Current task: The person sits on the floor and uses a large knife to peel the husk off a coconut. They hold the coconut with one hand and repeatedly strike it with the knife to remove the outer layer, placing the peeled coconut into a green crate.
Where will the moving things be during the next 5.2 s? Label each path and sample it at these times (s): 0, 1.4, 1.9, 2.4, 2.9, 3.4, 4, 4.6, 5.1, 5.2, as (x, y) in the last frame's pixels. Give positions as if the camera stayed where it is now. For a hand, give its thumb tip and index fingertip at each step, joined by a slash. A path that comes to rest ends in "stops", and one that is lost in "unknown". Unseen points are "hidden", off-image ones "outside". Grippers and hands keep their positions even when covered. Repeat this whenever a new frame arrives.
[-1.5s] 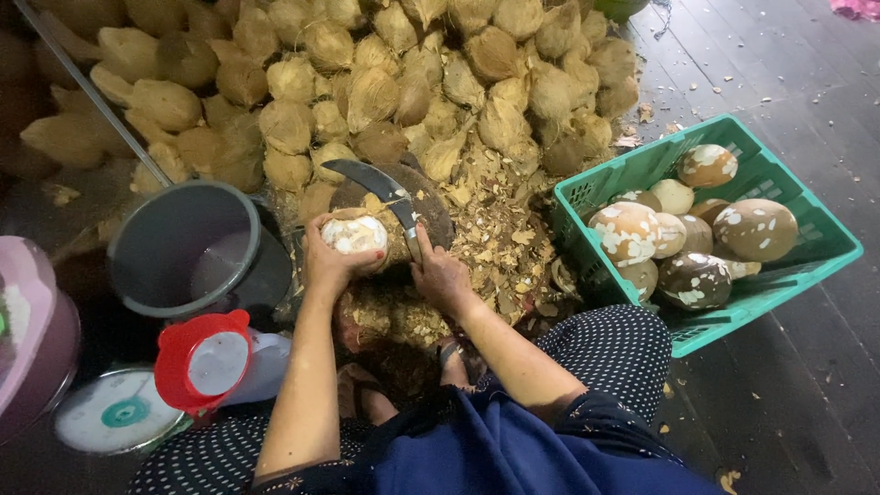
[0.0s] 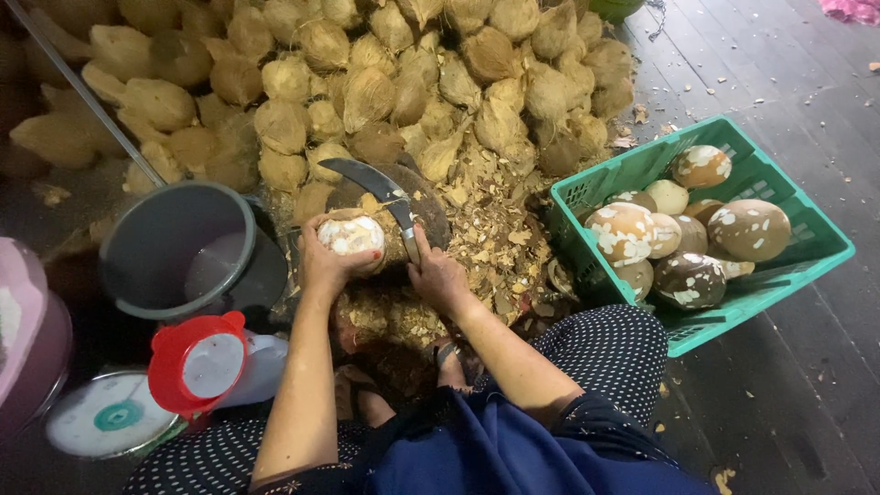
left hand: (380, 259)/(323, 216) (380, 258)/(320, 215) (380, 257)/(318, 214) (402, 262)/(343, 211) (401, 263)/(341, 212) (400, 262)/(340, 211) (400, 263)/(340, 212) (401, 262)/(342, 212) (396, 268)/(340, 215) (395, 269)/(338, 216)

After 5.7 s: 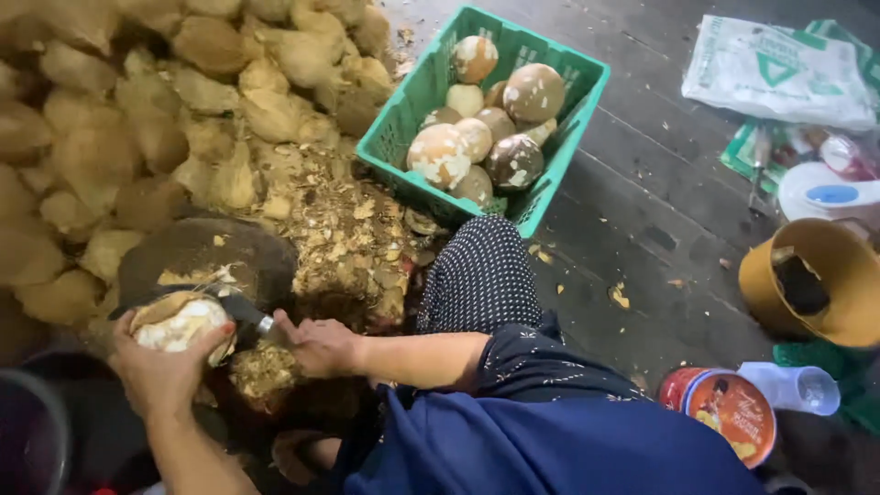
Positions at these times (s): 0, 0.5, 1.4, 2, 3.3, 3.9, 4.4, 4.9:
partly peeled coconut: (179, 327) (177, 332) (193, 308) (188, 307) (192, 303) stops
large curved knife: (236, 307) (227, 304) (209, 279) (243, 276) (220, 238) (200, 285) (208, 280) (210, 282)
left hand: (227, 326)/(132, 314) (215, 330)/(129, 320) (244, 314)/(160, 284) (220, 310)/(157, 277) (228, 318)/(162, 279) stops
right hand: (297, 357)/(275, 312) (298, 361)/(279, 321) (277, 340)/(273, 314) (292, 331)/(280, 314) (255, 347)/(261, 331) (264, 355)/(258, 339) stops

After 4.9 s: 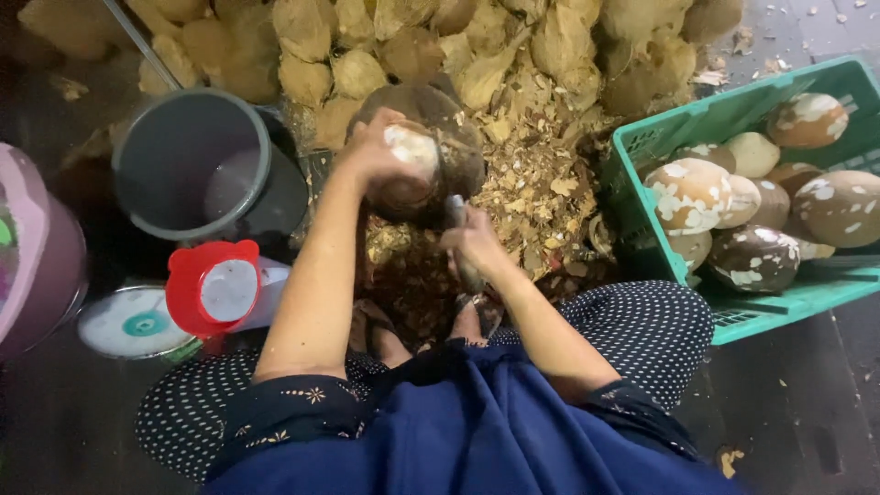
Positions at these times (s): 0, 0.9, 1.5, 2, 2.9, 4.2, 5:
partly peeled coconut: (407, 158) (416, 149) (385, 172) (398, 162) (400, 154) (399, 159) (394, 159)
large curved knife: (443, 158) (469, 126) (460, 156) (460, 168) (441, 165) (478, 138) (436, 165)
left hand: (425, 191)/(403, 123) (434, 179)/(406, 118) (398, 202)/(370, 130) (427, 196)/(384, 126) (415, 198)/(387, 123) (416, 206)/(385, 120) (412, 203)/(378, 122)
right hand: (438, 244)/(443, 229) (446, 243)/(457, 220) (454, 241)/(459, 230) (432, 248)/(445, 232) (439, 265)/(442, 237) (435, 239)/(454, 228) (438, 251)/(446, 242)

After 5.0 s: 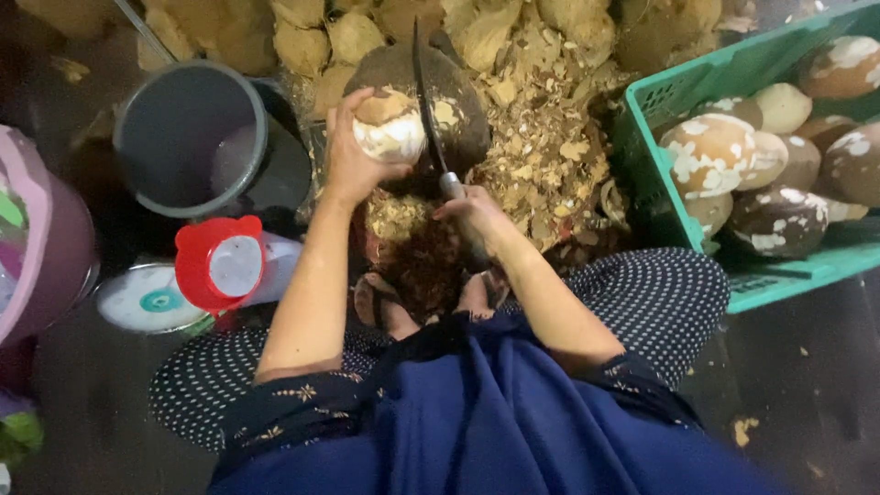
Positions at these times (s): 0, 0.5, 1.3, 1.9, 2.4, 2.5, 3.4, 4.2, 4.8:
large curved knife: (432, 133) (432, 150) (442, 147) (435, 135) (429, 128) (460, 105) (454, 119) (418, 125) (421, 117)
left hand: (409, 174)/(369, 90) (411, 173)/(349, 108) (420, 170)/(358, 103) (424, 170)/(375, 97) (417, 167)/(377, 97) (423, 174)/(378, 97) (419, 178)/(382, 101) (389, 167)/(386, 94) (382, 162)/(386, 92)
right hand: (436, 222)/(445, 214) (436, 230)/(444, 221) (446, 227)/(451, 215) (435, 223)/(445, 216) (428, 228)/(437, 217) (440, 207)/(451, 188) (439, 208)/(446, 194) (424, 212)/(432, 201) (426, 216)/(437, 210)

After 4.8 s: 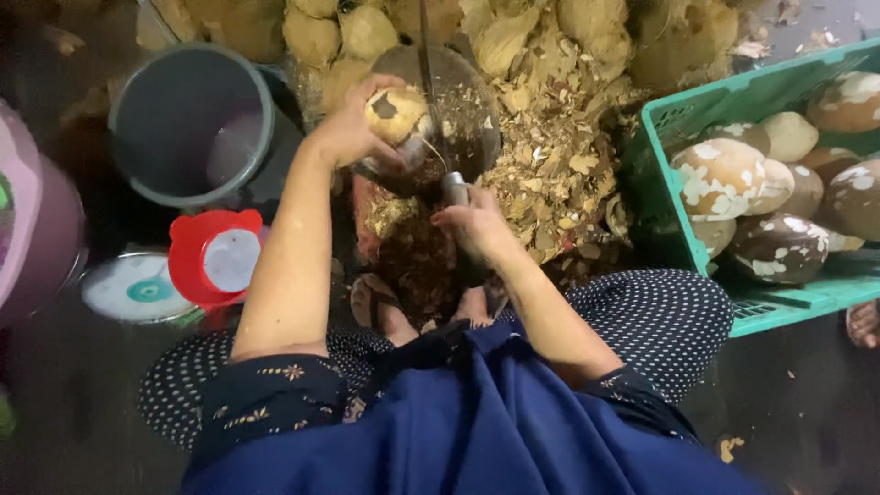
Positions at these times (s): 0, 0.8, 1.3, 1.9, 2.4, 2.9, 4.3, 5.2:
partly peeled coconut: (396, 124) (394, 132) (391, 133) (405, 144) (408, 138) (406, 136) (405, 140) (411, 136)
large curved knife: (437, 127) (451, 137) (433, 143) (442, 154) (445, 143) (427, 125) (449, 144) (492, 127)
left hand: (392, 169)/(401, 97) (393, 169)/(396, 98) (399, 167)/(386, 94) (424, 185)/(396, 106) (429, 172)/(392, 104) (433, 183)/(396, 104) (410, 94)/(409, 103) (410, 177)/(421, 101)
right hand: (436, 227)/(447, 221) (440, 219)/(443, 200) (431, 217)/(431, 205) (438, 248)/(444, 227) (427, 239)/(441, 219) (432, 240)/(444, 214) (445, 230)/(457, 217) (447, 227)/(460, 208)

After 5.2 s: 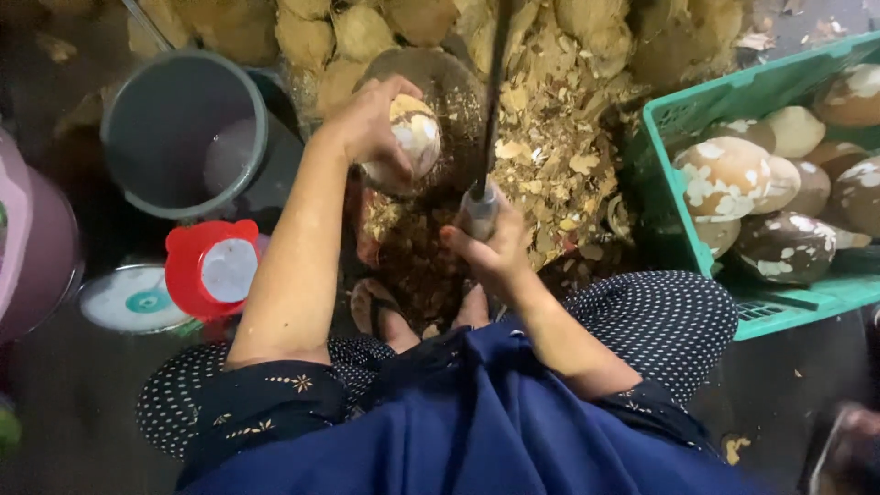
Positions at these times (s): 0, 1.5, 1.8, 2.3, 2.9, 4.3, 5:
partly peeled coconut: (407, 138) (395, 145) (396, 146) (386, 150) (394, 143) (372, 161) (400, 143)
large curved knife: (490, 131) (461, 150) (445, 153) (435, 150) (424, 96) (427, 103) (529, 100)
left hand: (406, 180)/(417, 102) (426, 195)/(374, 112) (425, 195)/(376, 111) (416, 198)/(369, 114) (427, 173)/(342, 85) (395, 181)/(294, 161) (430, 175)/(393, 104)
right hand: (444, 234)/(458, 213) (451, 234)/(457, 227) (443, 235)/(452, 221) (455, 231)/(458, 218) (456, 177)/(467, 150) (452, 177)/(469, 138) (485, 210)/(495, 185)

